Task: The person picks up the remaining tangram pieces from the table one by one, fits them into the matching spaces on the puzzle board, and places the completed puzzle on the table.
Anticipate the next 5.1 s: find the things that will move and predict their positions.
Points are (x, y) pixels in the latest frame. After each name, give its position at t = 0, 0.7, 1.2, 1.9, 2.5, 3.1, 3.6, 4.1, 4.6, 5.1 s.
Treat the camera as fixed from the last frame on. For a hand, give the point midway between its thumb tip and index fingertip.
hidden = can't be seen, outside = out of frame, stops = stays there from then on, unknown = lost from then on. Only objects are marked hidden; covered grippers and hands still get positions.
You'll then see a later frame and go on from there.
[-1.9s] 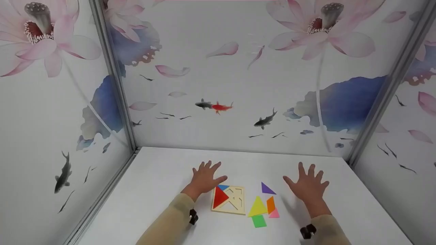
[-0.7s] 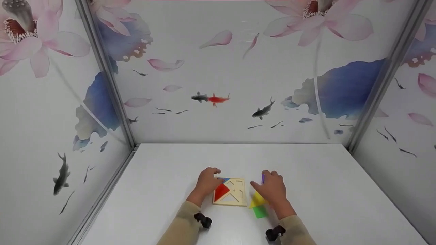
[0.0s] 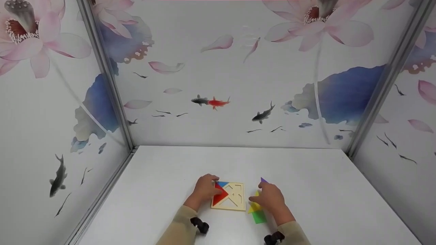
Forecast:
large yellow triangle piece: (255, 206) (255, 203) (255, 203) (254, 203) (254, 202) (254, 201) (256, 196) (256, 191) (255, 188) (252, 187)
right hand: (257, 194) (255, 198) (256, 197) (256, 200) (257, 203) (255, 202) (258, 194) (260, 188) (261, 185) (258, 184)

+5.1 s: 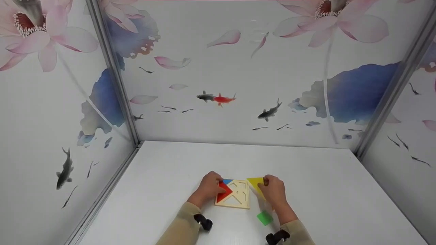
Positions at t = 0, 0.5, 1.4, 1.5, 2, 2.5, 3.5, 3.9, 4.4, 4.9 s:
large yellow triangle piece: (257, 185) (252, 186) (245, 192) (245, 192) (243, 193) (240, 196) (238, 198) (237, 199) stops
right hand: (263, 183) (258, 184) (253, 188) (253, 188) (251, 189) (248, 191) (246, 194) stops

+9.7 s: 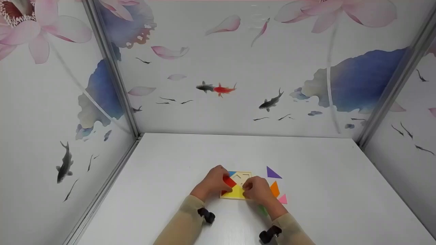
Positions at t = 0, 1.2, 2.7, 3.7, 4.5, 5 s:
right hand: (246, 190) (251, 185) (278, 185) (279, 187) (278, 187) (275, 188)

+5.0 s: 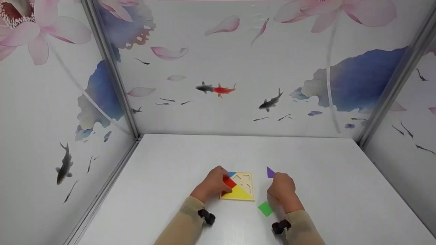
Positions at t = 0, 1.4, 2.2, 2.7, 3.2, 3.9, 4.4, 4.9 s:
orange parallelogram piece: hidden hidden (266, 182) (263, 180) (257, 180) (251, 183) (250, 185) (249, 186)
right hand: (276, 188) (277, 184) (268, 179) (266, 177) (262, 177) (256, 180) (255, 182) (254, 183)

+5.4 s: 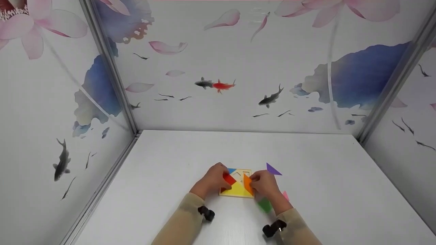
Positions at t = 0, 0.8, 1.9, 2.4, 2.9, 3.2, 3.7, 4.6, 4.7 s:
right hand: (253, 182) (253, 183) (253, 183) (253, 184) (259, 180) (263, 181) (267, 180) (267, 191) (266, 193)

